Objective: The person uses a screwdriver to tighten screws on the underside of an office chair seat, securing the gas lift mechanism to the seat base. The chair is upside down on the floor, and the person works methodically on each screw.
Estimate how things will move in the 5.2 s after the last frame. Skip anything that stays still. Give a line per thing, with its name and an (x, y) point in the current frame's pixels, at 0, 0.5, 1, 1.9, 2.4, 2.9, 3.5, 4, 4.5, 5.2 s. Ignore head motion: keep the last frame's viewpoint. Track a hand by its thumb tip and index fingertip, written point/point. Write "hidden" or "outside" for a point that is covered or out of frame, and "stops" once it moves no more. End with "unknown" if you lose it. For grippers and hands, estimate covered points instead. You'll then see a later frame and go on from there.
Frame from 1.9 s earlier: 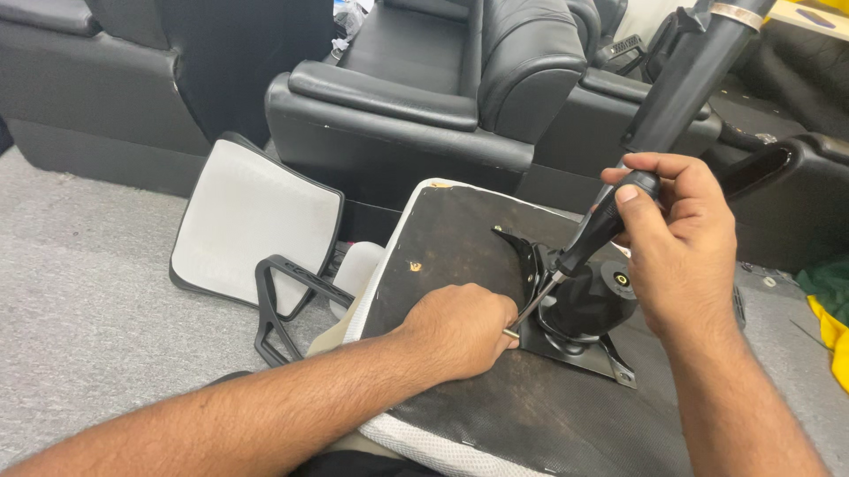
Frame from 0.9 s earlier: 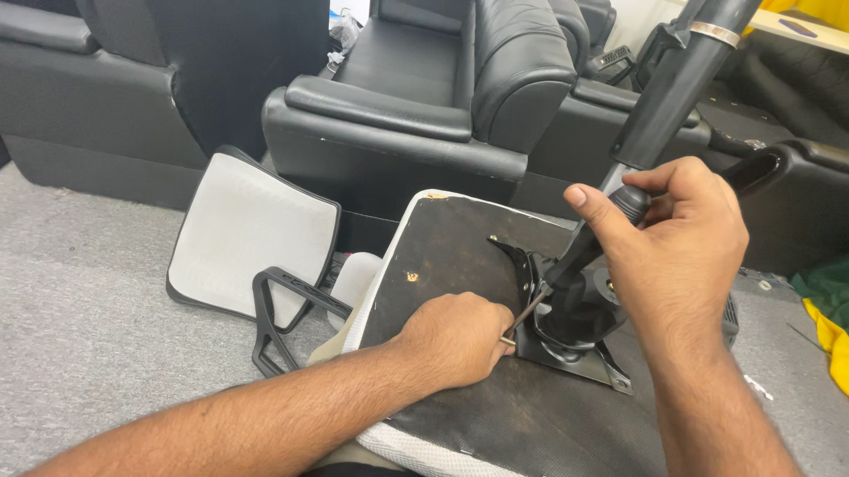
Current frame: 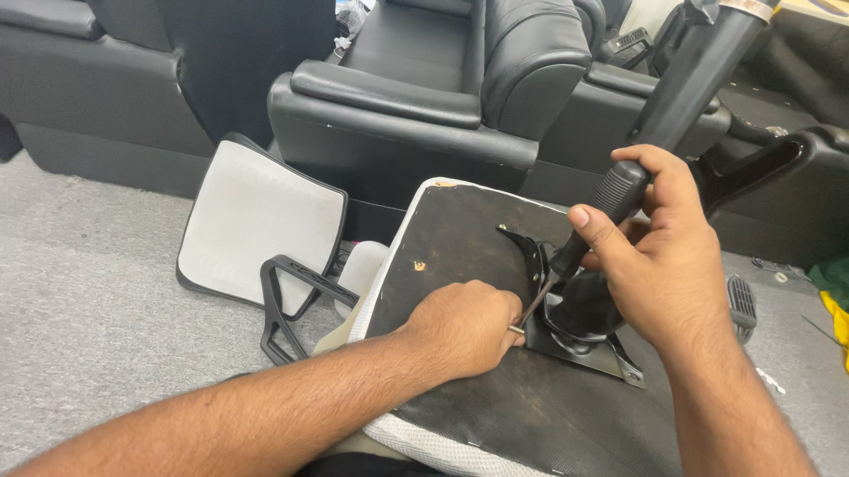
black-handled screwdriver: (578, 244) (580, 241) (581, 242) (570, 249) (576, 256) (580, 255) (577, 258) stops
right hand: (578, 213)/(620, 161) (572, 205)/(600, 158) (577, 187)/(610, 189) (561, 199)/(599, 209) (592, 245)/(593, 207) (579, 230)/(594, 203) (565, 221)/(617, 215) (579, 251)/(592, 218) (574, 232)/(601, 213) (561, 212)/(615, 215)

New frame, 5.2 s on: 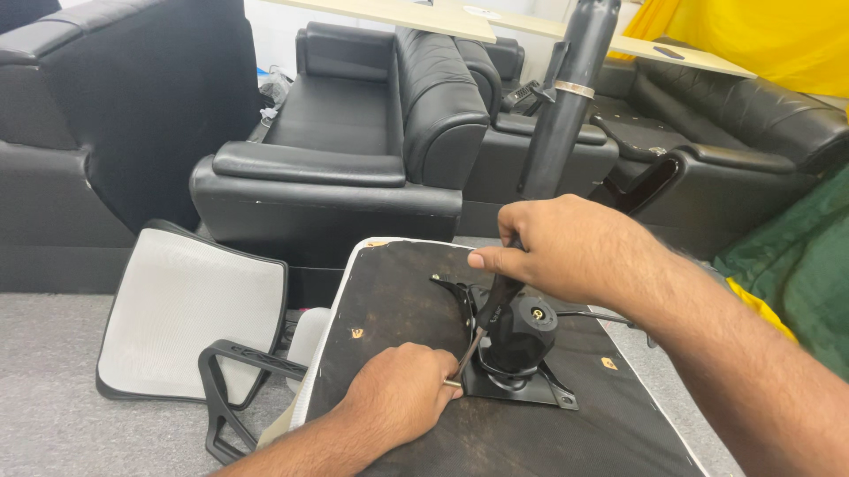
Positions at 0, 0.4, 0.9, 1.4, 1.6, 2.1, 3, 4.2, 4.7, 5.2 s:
right hand: (471, 262)/(521, 255) (489, 273)/(495, 247) (459, 251)/(503, 252) (481, 291)/(480, 262) (474, 259)/(509, 242) (491, 288)/(497, 257) (477, 259)/(524, 252) (486, 275)/(515, 257) (481, 284)/(499, 247) (454, 257)/(525, 255)

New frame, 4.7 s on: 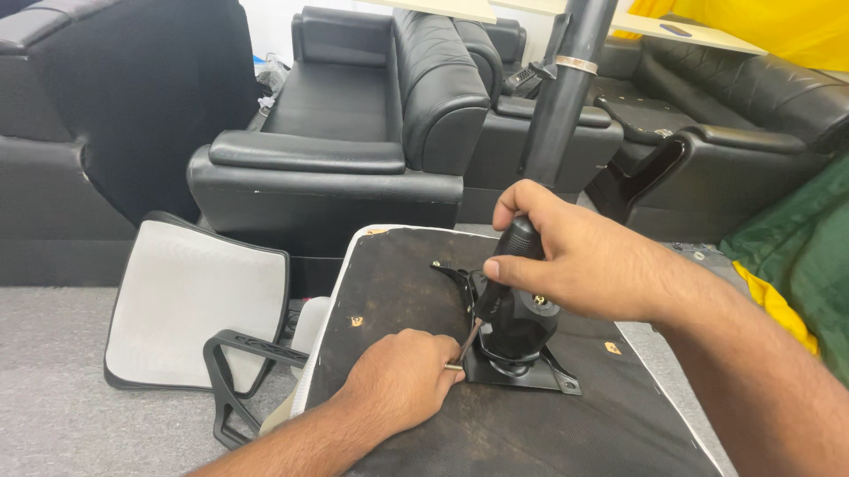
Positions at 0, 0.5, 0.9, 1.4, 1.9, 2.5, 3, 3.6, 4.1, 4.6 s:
black-handled screwdriver: (492, 294) (489, 287) (481, 289) (526, 282) (534, 284) (513, 275) (509, 273) (502, 273) (509, 272) (496, 268)
right hand: (480, 271)/(498, 233) (452, 244)/(524, 241) (440, 230)/(504, 243) (529, 207)/(533, 216) (547, 216)/(557, 214) (519, 255)/(534, 200) (517, 258)/(532, 199) (508, 259)/(522, 194) (512, 248)/(540, 195) (497, 219)/(513, 190)

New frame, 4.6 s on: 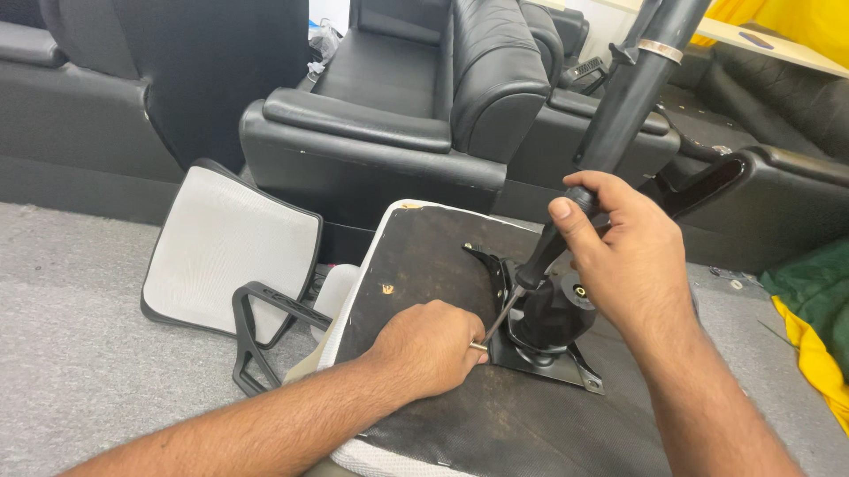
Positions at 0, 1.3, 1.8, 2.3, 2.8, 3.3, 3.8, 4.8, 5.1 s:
black-handled screwdriver: (541, 260) (526, 262) (538, 262) (540, 264) (540, 266) (534, 264) (524, 261) (536, 262) (532, 257)
right hand: (551, 210)/(570, 184) (531, 213)/(550, 163) (546, 203)/(570, 192) (556, 207)/(583, 201) (562, 209)/(576, 194) (551, 206)/(563, 187) (523, 208)/(552, 189) (530, 226)/(571, 186) (531, 260)/(560, 174)

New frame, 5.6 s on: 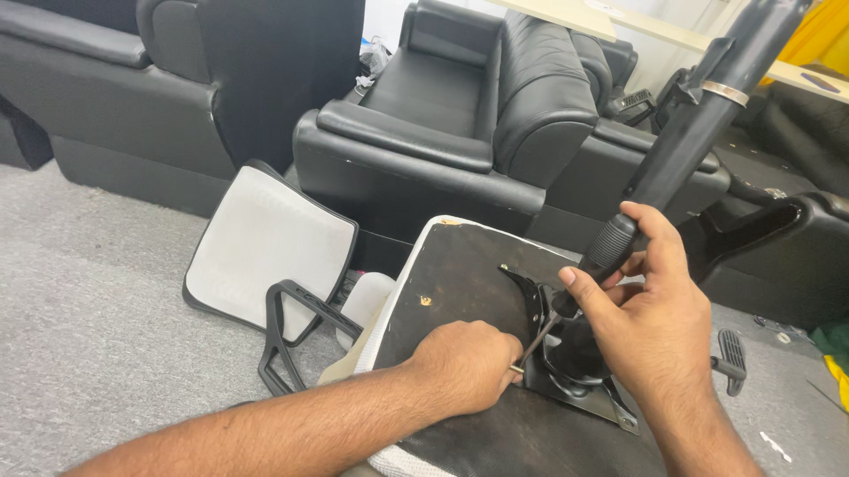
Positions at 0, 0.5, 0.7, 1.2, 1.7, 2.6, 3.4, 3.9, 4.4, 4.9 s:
black-handled screwdriver: (581, 284) (581, 287) (577, 285) (567, 283) (564, 287) (563, 288) (562, 292) (556, 288) (572, 295) (571, 292)
long brass-coloured bolt: (516, 370) (514, 367) (510, 367) (507, 370) (501, 358) (499, 367) stops
left hand: (520, 378)/(496, 375) (516, 377)/(500, 371) (514, 377)/(496, 370) (511, 379)/(499, 367) (505, 362)/(500, 366) (502, 370)/(498, 371) stops
right hand: (568, 274)/(627, 210) (572, 273)/(632, 215) (571, 288)/(626, 204) (557, 281)/(605, 199) (560, 281)/(603, 202) (546, 279)/(610, 213) (567, 244)/(605, 237) (572, 241)/(590, 216) (592, 242)/(609, 221) (598, 235)/(608, 207)

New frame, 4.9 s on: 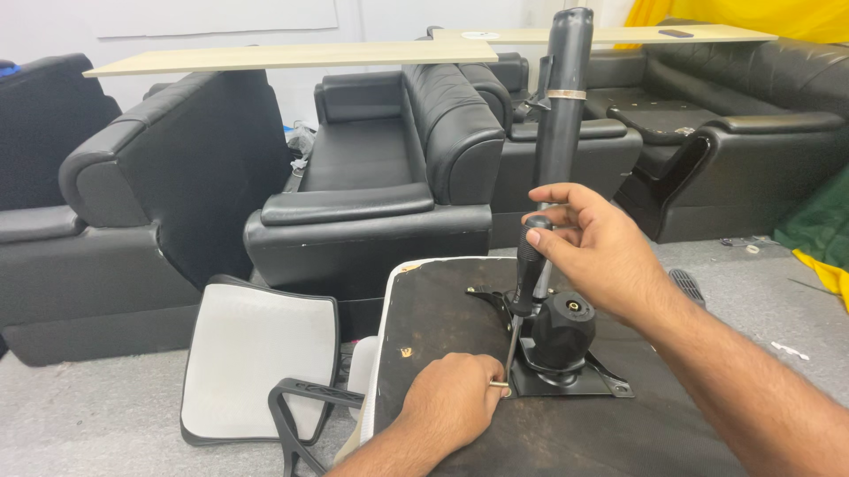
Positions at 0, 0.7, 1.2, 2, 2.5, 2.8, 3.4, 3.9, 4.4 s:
round-headed metal screw: hidden (508, 390) (516, 388) (532, 385) stops
right hand: (525, 232)/(526, 205) (519, 238)/(528, 217) (514, 237)/(514, 211) (511, 249)/(535, 219) (514, 245)/(516, 217) (501, 252)/(532, 225) (499, 251)/(507, 212) (492, 245)/(513, 221) (497, 242)/(506, 205)

